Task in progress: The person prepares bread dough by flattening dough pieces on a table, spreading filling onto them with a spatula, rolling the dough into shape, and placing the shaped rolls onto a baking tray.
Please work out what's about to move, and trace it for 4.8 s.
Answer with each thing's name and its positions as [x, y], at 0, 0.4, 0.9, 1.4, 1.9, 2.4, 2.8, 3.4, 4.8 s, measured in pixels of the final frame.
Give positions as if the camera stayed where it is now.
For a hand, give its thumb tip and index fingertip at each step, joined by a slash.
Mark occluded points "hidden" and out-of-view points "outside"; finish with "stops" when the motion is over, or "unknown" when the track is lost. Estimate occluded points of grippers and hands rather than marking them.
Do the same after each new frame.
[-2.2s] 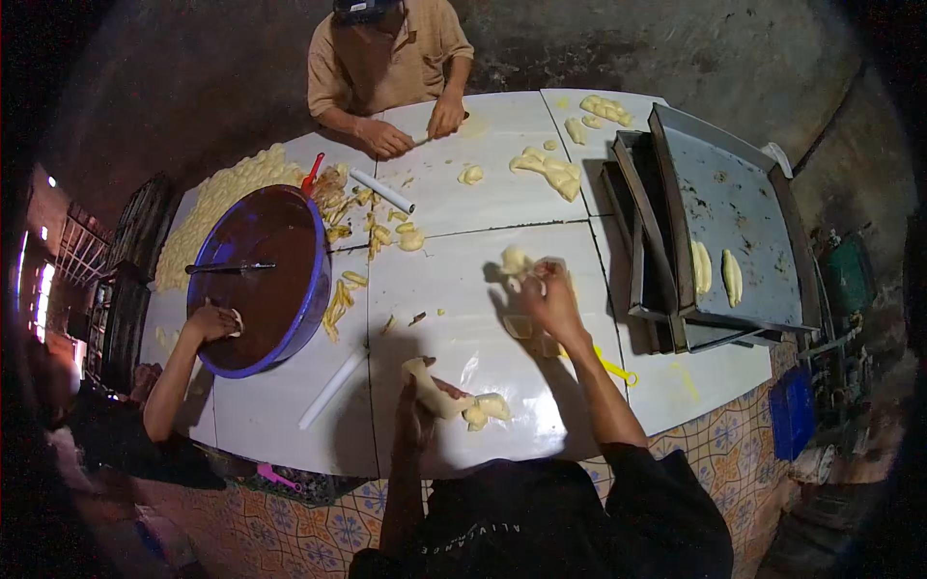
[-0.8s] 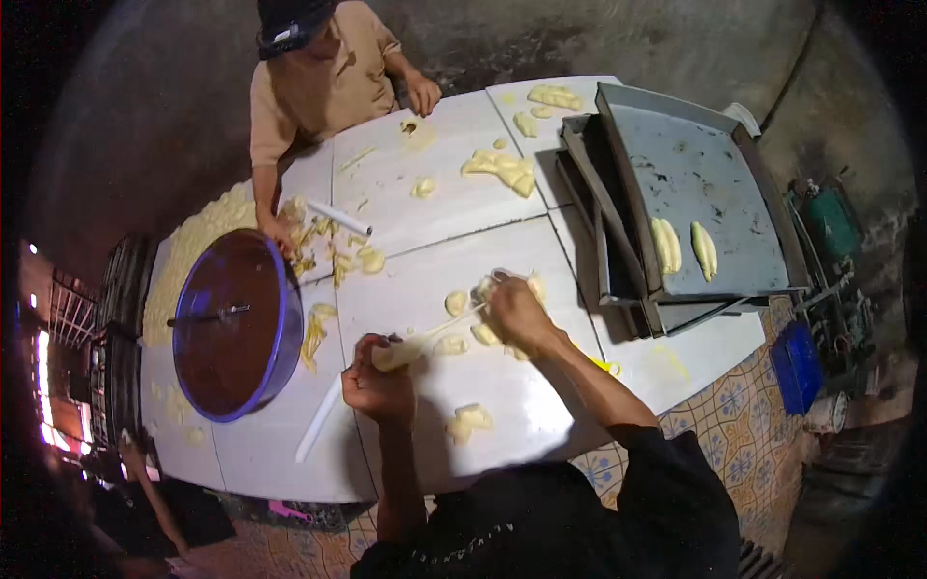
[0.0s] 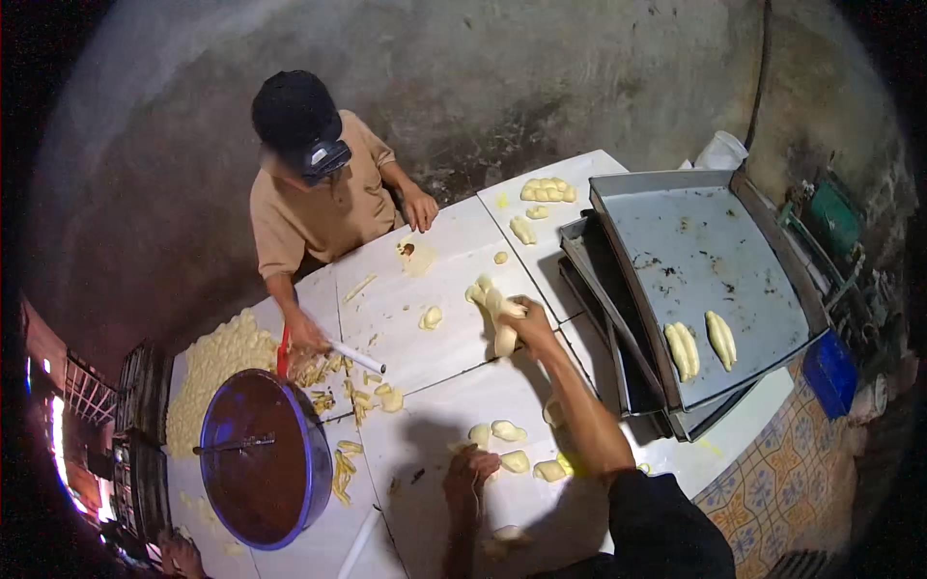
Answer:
large dough lump: [498, 314] [508, 506] [467, 560] [496, 557] [435, 535] [497, 548] [464, 545] [495, 562] [457, 503]
small oval dough piece: hidden hidden hidden hidden [593, 400] [502, 390] stops
left hand: [475, 458]/[484, 447] [487, 484]/[497, 476] [452, 547]/[454, 515] [479, 531]/[507, 522] [442, 522]/[448, 515] [504, 555]/[478, 532] [483, 550]/[460, 512] [492, 550]/[483, 512] [475, 497]/[450, 482]
right hand: [503, 318]/[507, 304] [517, 498]/[515, 477] [501, 456]/[494, 444] [500, 551]/[473, 489] [583, 424]/[588, 389] [506, 534]/[496, 515] [581, 386]/[598, 352] [627, 418]/[642, 386] [555, 410]/[568, 378]

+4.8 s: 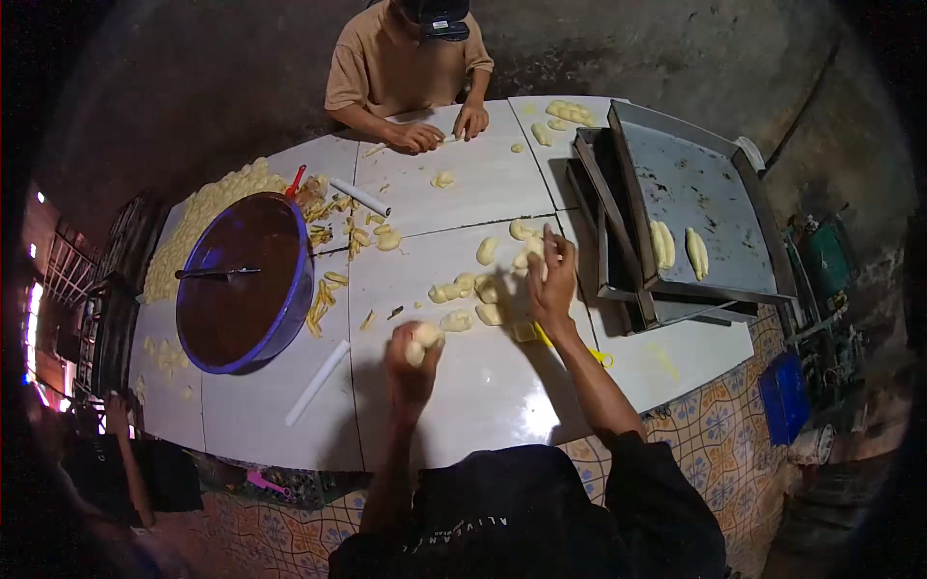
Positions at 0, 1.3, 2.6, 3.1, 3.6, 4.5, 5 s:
white rolling pin: [317, 382] [317, 382] [437, 404] [442, 402] [434, 360] [332, 451] [320, 447]
yellow plastic spatula: [545, 334] [545, 334] [545, 334] [545, 334] [562, 347] [257, 293] [256, 288]
left hand: [439, 346]/[419, 325] [440, 404]/[440, 392] [417, 416]/[418, 401] [421, 394]/[401, 368] [429, 343]/[414, 308] [363, 452]/[339, 432] [347, 441]/[328, 428]
right hand: [530, 264]/[546, 238] [451, 402]/[447, 378] [466, 406]/[461, 385] [462, 389]/[457, 370] [531, 328]/[534, 309] [283, 305]/[282, 299] [280, 306]/[280, 298]

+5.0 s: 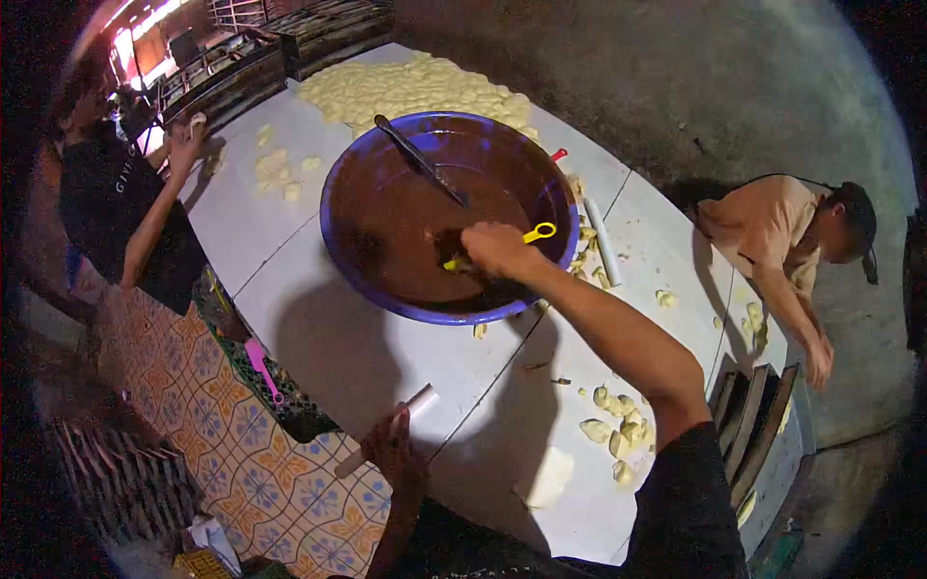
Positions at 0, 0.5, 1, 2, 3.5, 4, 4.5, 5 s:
white rolling pin: [388, 428] [393, 438] [393, 438] [401, 448] [523, 503] [523, 503] [523, 503] [460, 358]
yellow plastic spatula: [495, 250] [539, 303] [551, 504] [650, 516] stops
dough piece for a filled roll: [549, 478] [549, 478] [549, 478] [549, 478] [550, 465] [562, 450] [518, 526] [518, 525]
left hand: [411, 436]/[404, 410] [402, 437]/[401, 413] [389, 422]/[390, 402] [397, 428]/[396, 401] [519, 469]/[530, 449] [541, 447]/[566, 414] [482, 522]/[503, 498] [420, 370]/[429, 343]
right hand: [471, 268]/[477, 259] [520, 317]/[510, 311] [535, 511]/[537, 490] [529, 373]/[527, 367] [547, 480]/[564, 465] [564, 462]/[578, 447] [532, 536]/[542, 512] [484, 478]/[490, 453]

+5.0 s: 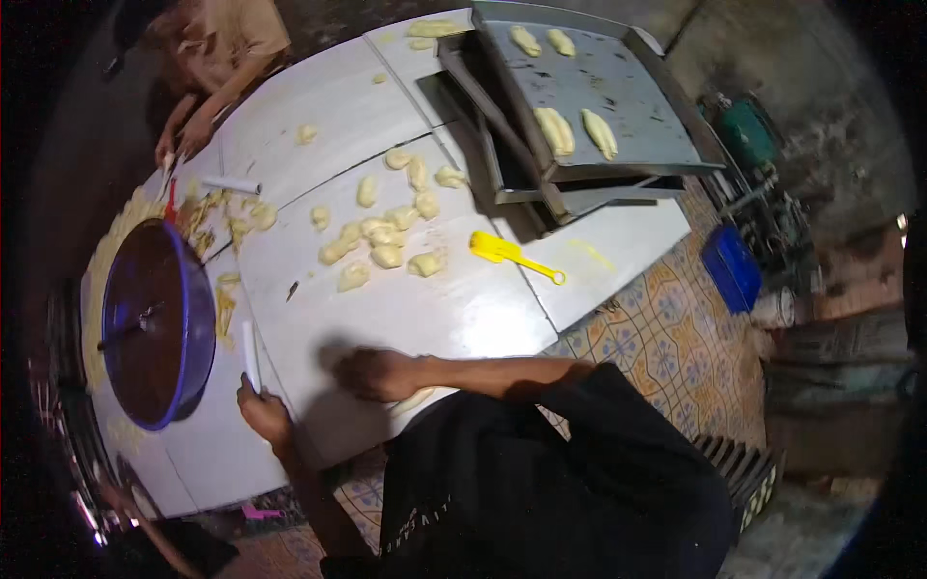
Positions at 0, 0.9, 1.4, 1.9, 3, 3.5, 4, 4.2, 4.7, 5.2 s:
white rolling pin: [252, 362] [264, 371] [264, 371] [264, 371] [264, 371] [381, 349] [375, 328] [356, 312] [301, 302] [265, 383]
yellow plastic spatula: [510, 253] [510, 253] [510, 253] [510, 253] [510, 253] [510, 253] [510, 253] [510, 253] [510, 254] [202, 299]
dough piece for a filled roll: [353, 276] [353, 276] [353, 276] [351, 297] [379, 349] stops
left hand: [264, 394]/[245, 377] [317, 426]/[303, 417] [319, 425]/[304, 411] [341, 368]/[333, 355] [316, 375]/[280, 360] [365, 377]/[360, 359] [341, 312]/[310, 289] [309, 272]/[274, 258] [309, 342]/[294, 301] [314, 409]/[288, 402]
right hand: [368, 396]/[346, 378] [403, 358]/[391, 324] [372, 375]/[347, 341] [359, 303]/[352, 289] [416, 359]/[399, 334] [415, 344]/[403, 329] [389, 302]/[383, 281] [380, 274]/[374, 252] [507, 254]/[511, 235] [234, 281]/[221, 280]

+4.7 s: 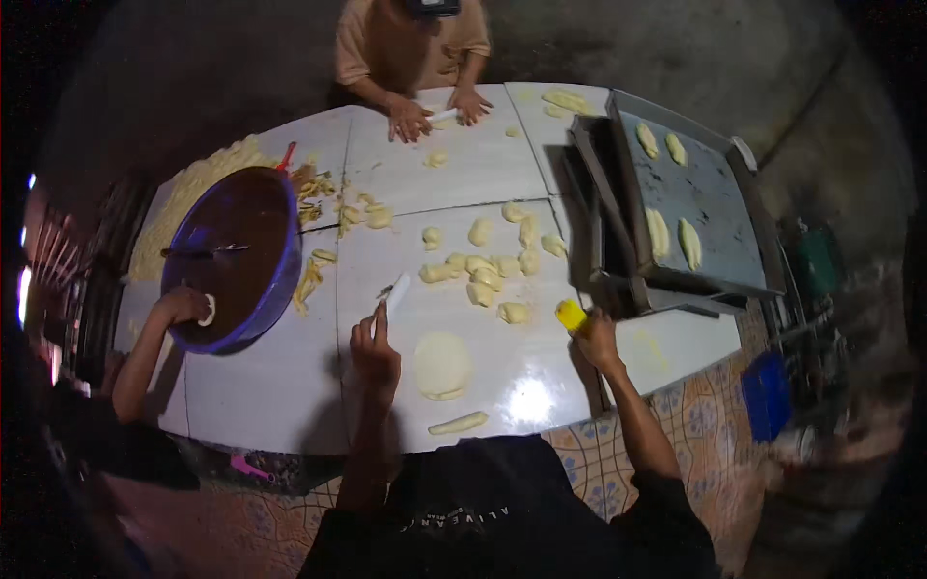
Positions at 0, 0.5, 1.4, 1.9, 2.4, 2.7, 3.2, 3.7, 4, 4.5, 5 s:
white rolling pin: [387, 307] [319, 360] stops
yellow plastic spatula: [582, 330] [321, 265] [387, 272] [501, 385] [551, 337] [578, 309] stops
banana slice: hidden hidden hidden hidden hidden hidden hidden hidden [349, 270] [420, 329] [442, 375]
left hand: [379, 343]/[382, 303] [358, 402]/[337, 387] [345, 428]/[338, 423] [351, 421]/[339, 414] [346, 413]/[339, 407] [352, 415]/[344, 410] [359, 419]/[350, 416] [357, 412]/[348, 407] [361, 418]/[350, 410] [347, 408]/[340, 403] [411, 378]/[413, 365]
right hand: [578, 330]/[586, 314] [340, 264]/[327, 258] [389, 292]/[371, 306] [492, 405]/[486, 385] [514, 314]/[511, 293] [358, 270]/[356, 260] [358, 263]/[356, 263] [361, 263]/[355, 259] [354, 272]/[349, 266] [429, 336]/[414, 329] [446, 380]/[438, 371]

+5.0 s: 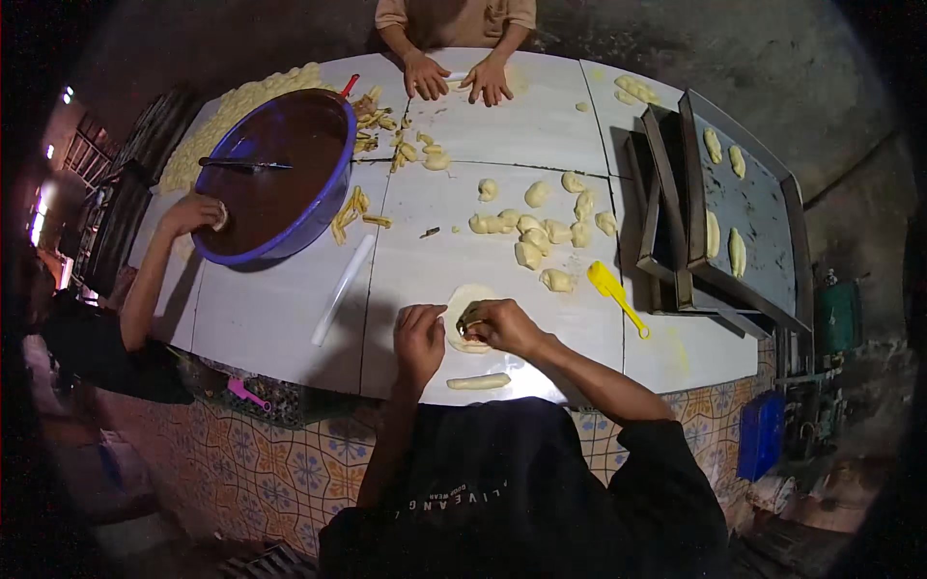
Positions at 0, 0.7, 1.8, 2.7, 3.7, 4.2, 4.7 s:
dough piece for a filled roll: [478, 382] [478, 382] [478, 382] [478, 381] [618, 292] [763, 276] [763, 276]
dough piece for a filled roll: [469, 318] [472, 321] [472, 307] [477, 371] [620, 287] [769, 276] [769, 276]
left hand: [438, 322]/[442, 309] [455, 341]/[456, 330] [469, 317]/[450, 284] [451, 390]/[456, 354] [414, 340]/[404, 315] [419, 328]/[405, 306] [409, 333]/[394, 313]
right hand: [473, 331]/[466, 320] [484, 332]/[473, 322] [477, 321]/[490, 287] [502, 384]/[489, 357] [637, 262]/[612, 258] [795, 286]/[794, 283] [650, 365]/[664, 355]

